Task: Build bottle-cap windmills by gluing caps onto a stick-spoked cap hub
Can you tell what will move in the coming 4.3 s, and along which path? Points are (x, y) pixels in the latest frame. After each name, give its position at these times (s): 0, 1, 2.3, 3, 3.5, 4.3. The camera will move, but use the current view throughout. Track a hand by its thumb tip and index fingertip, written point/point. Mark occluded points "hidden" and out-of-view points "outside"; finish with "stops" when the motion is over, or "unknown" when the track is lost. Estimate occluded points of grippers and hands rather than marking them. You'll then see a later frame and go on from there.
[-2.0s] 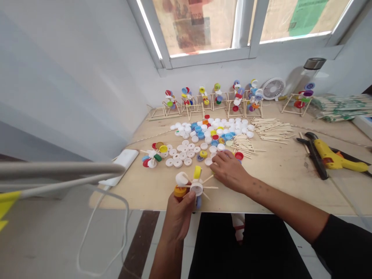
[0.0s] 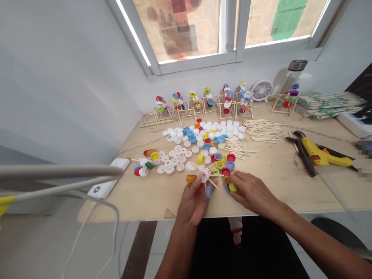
yellow hot glue gun: (319, 155) (319, 155) (319, 155) (315, 152) (295, 162) (239, 190)
yellow bottle cap: (232, 188) (230, 174) stops
lavender-blue printed bottle cap: (227, 187) (226, 174) (220, 166) stops
left hand: (201, 176)/(202, 172) (200, 175)/(200, 172) (202, 180)/(197, 172) (203, 180)/(198, 172) (204, 180)/(199, 174) (207, 182)/(199, 175)
right hand: (232, 191)/(228, 187) (230, 177)/(226, 171) (271, 167)/(268, 158) (323, 163)/(318, 149) unknown

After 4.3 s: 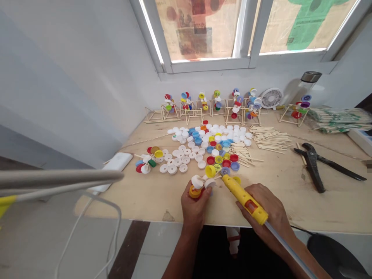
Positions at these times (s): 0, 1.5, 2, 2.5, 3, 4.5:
stick-spoked bottle-cap windmill: (208, 182) (207, 184) (207, 183) (208, 183) (208, 184) (199, 168)
yellow hot glue gun: (246, 200) (243, 202) (244, 200) (244, 198) (244, 197) (323, 166)
left hand: (211, 187)/(203, 178) (213, 189)/(204, 183) (211, 189)/(203, 181) (211, 189)/(202, 182) (211, 189)/(203, 183) (202, 172)/(196, 168)
right hand: (242, 202)/(241, 201) (244, 202)/(243, 204) (243, 200)/(243, 202) (243, 198)/(245, 202) (244, 198)/(245, 201) (325, 173)/(325, 167)

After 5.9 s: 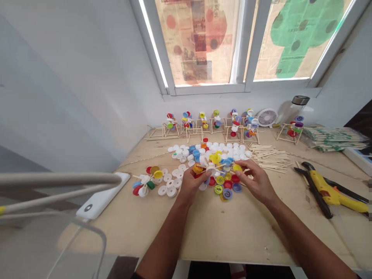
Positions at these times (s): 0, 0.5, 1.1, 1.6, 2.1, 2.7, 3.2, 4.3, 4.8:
stick-spoked bottle-cap windmill: (210, 167) (214, 173) (217, 177) stops
yellow bottle cap: (237, 167) (239, 166) (236, 174) stops
left hand: (212, 171)/(208, 168) (214, 177)/(211, 172) (217, 182)/(212, 177) (218, 182)/(213, 177) (219, 183)/(215, 178) stops
right hand: (238, 171)/(234, 164) (240, 171)/(238, 163) (234, 180)/(233, 172) (234, 181)/(233, 170) (233, 182)/(232, 170) (232, 183)/(231, 171) (232, 182)/(230, 173) (232, 178)/(230, 171) (232, 178)/(230, 171)

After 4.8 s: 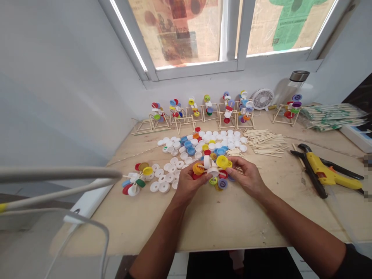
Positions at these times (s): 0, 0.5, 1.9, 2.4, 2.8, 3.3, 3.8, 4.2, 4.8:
stick-spoked bottle-cap windmill: (213, 170) (210, 170) (219, 173) (209, 170) (201, 164) (200, 163) (198, 162) stops
yellow bottle cap: (227, 165) (224, 163) (226, 161) (215, 157) (206, 152) (206, 151) (204, 150) stops
lavender-blue printed bottle cap: (222, 184) (222, 184) (222, 184) (222, 184) (222, 184) (223, 185) (227, 188) (227, 194) (225, 181)
left hand: (213, 177)/(208, 171) (210, 174)/(207, 167) (218, 183)/(218, 168) (211, 173)/(208, 164) (203, 168)/(198, 162) (202, 168)/(198, 163) (201, 167)/(196, 163) (200, 166)/(195, 162) (199, 166)/(195, 159)
right hand: (226, 170)/(224, 162) (227, 169)/(226, 155) (221, 177)/(224, 175) (228, 170)/(224, 162) (233, 170)/(229, 168) (221, 190)/(217, 183) (228, 191)/(221, 188) (228, 199)/(222, 196) (225, 182)/(219, 177)

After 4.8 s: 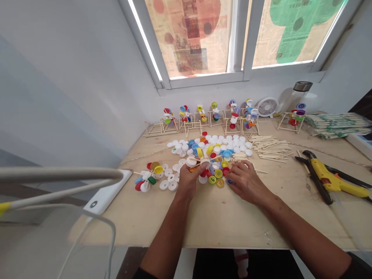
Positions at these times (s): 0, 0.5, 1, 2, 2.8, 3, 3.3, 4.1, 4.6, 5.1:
stick-spoked bottle-cap windmill: (205, 161) (209, 164) (218, 172) (205, 163) (204, 164) (205, 164) (205, 164) (206, 165) (206, 165) (204, 162)
yellow hot glue gun: (328, 179) (328, 179) (328, 179) (328, 179) (328, 179) (328, 179) (328, 179) (326, 177) (326, 177) (315, 168)
yellow bottle cap: (210, 150) (214, 154) (226, 162) (210, 151) stops
left hand: (207, 165)/(203, 159) (211, 169)/(206, 161) (220, 176)/(217, 169) (208, 166)/(204, 161) (205, 167)/(202, 162) stops
right hand: (230, 183)/(225, 178) (238, 167)/(234, 166) (230, 176)/(227, 168) (223, 184)/(222, 180) (225, 183)/(222, 182) (239, 168)/(236, 167) (254, 160)/(250, 159) (339, 192)/(335, 178) (332, 188)/(328, 177) (285, 174)/(283, 168)

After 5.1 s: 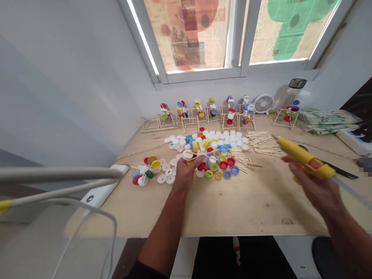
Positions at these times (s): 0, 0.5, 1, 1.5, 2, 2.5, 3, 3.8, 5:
yellow hot glue gun: (306, 159) (235, 167) (233, 168) (233, 168) (233, 168) (235, 166) (234, 166) (232, 167) (305, 170)
yellow bottle cap: (206, 143) (208, 143) (211, 144) (212, 146) (212, 146) (212, 146) (212, 147) (212, 146) (199, 140)
right hand: (279, 165)/(277, 160) (231, 173)/(230, 169) (229, 173)/(229, 171) (229, 172)/(230, 171) (230, 171)/(232, 174) (230, 170)/(233, 174) (230, 170)/(233, 174) (230, 171)/(234, 176) (302, 175)/(299, 166)

